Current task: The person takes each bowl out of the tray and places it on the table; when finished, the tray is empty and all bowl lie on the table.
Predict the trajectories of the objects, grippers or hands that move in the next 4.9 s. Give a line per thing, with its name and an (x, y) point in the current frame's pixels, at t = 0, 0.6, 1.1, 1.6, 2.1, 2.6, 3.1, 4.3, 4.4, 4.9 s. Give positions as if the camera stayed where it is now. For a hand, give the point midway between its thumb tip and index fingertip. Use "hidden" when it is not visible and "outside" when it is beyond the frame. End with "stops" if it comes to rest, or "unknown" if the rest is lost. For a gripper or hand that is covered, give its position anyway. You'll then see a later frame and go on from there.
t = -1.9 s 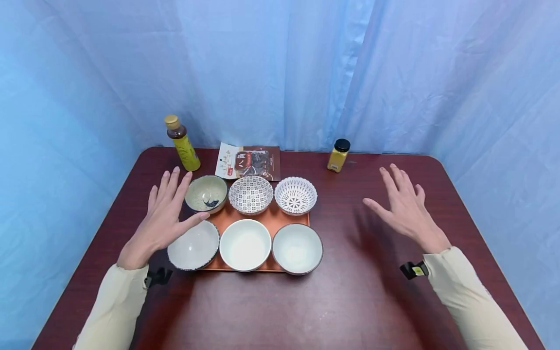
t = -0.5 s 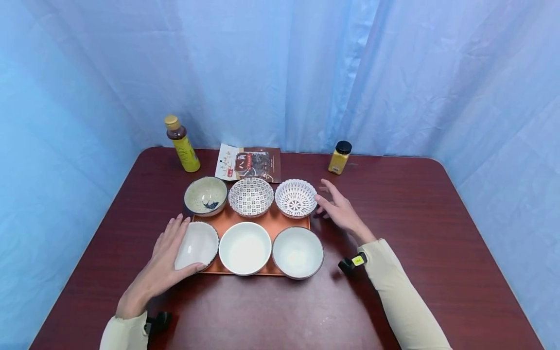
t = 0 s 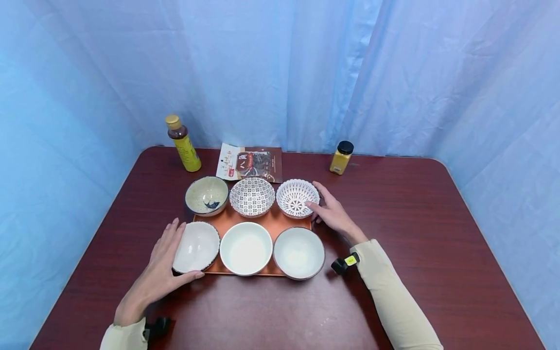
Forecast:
white bowl with radial dotted pattern: (297, 198) (298, 198) (298, 198) (302, 194) (327, 189) (345, 192) stops
right hand: (314, 191) (315, 191) (316, 192) (321, 188) (347, 185) (365, 189) (364, 193) (377, 189) (381, 188) (381, 188)

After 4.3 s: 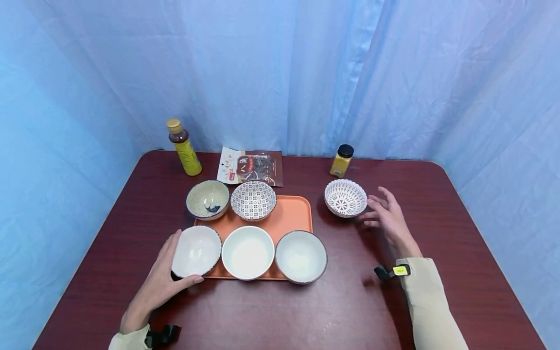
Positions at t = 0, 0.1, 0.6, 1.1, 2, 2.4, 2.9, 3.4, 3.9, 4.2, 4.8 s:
white bowl with thin dark rim: (301, 258) (301, 258) (301, 258) (301, 258) (301, 258) (301, 257) (300, 257) (302, 254) (315, 246) (332, 235) (378, 209)
right hand: (378, 192) (381, 191) (382, 190) (356, 206) (321, 245) (321, 246) (322, 246) (323, 244) (337, 236) (354, 227) (399, 205)

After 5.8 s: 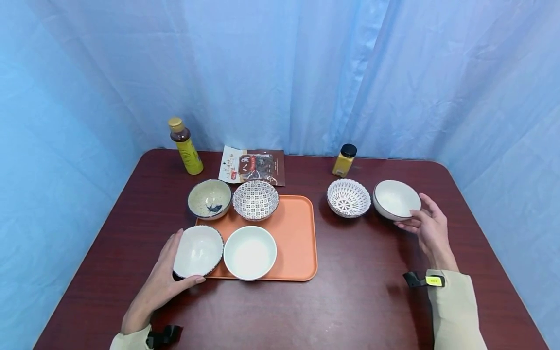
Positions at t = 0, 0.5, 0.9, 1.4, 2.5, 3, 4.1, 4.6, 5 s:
right hand: (418, 200) (418, 202) (417, 202) (431, 200) (360, 177) (315, 180) (276, 193) stops

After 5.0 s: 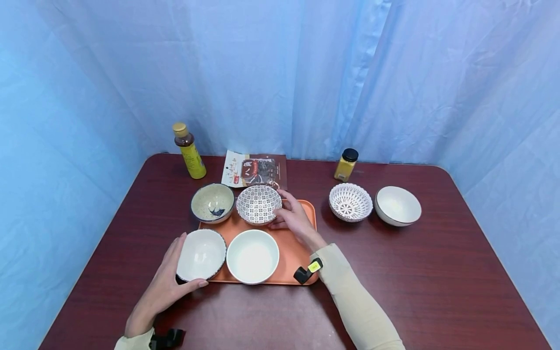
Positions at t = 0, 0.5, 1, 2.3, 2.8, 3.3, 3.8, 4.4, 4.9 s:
bowl with geometric grid pattern: (259, 204) (270, 196) (301, 187) (428, 185) (440, 196) (450, 205) (446, 208) stops
right hand: (281, 198) (293, 191) (325, 185) (452, 189) unknown

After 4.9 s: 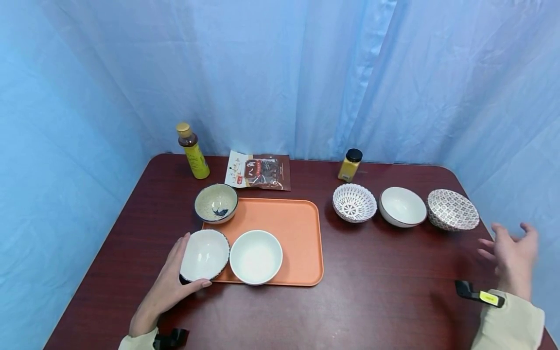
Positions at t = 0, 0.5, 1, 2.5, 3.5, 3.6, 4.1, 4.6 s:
plain white bowl: (256, 258) (256, 258) (256, 258) (256, 258) (278, 246) (286, 244) (325, 243) (350, 248)
right hand: (508, 220) (482, 194) (373, 200) (277, 247) (302, 239) (309, 237) (346, 240) (371, 247)

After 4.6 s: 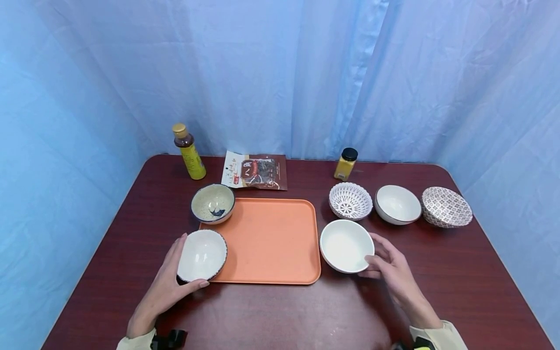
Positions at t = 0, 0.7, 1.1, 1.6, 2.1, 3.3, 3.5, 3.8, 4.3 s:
plain white bowl: (347, 246) (355, 248) stops
right hand: (368, 245) (376, 246) (378, 246) (378, 244) (399, 231) (279, 198) (265, 197) (253, 197) (244, 198)

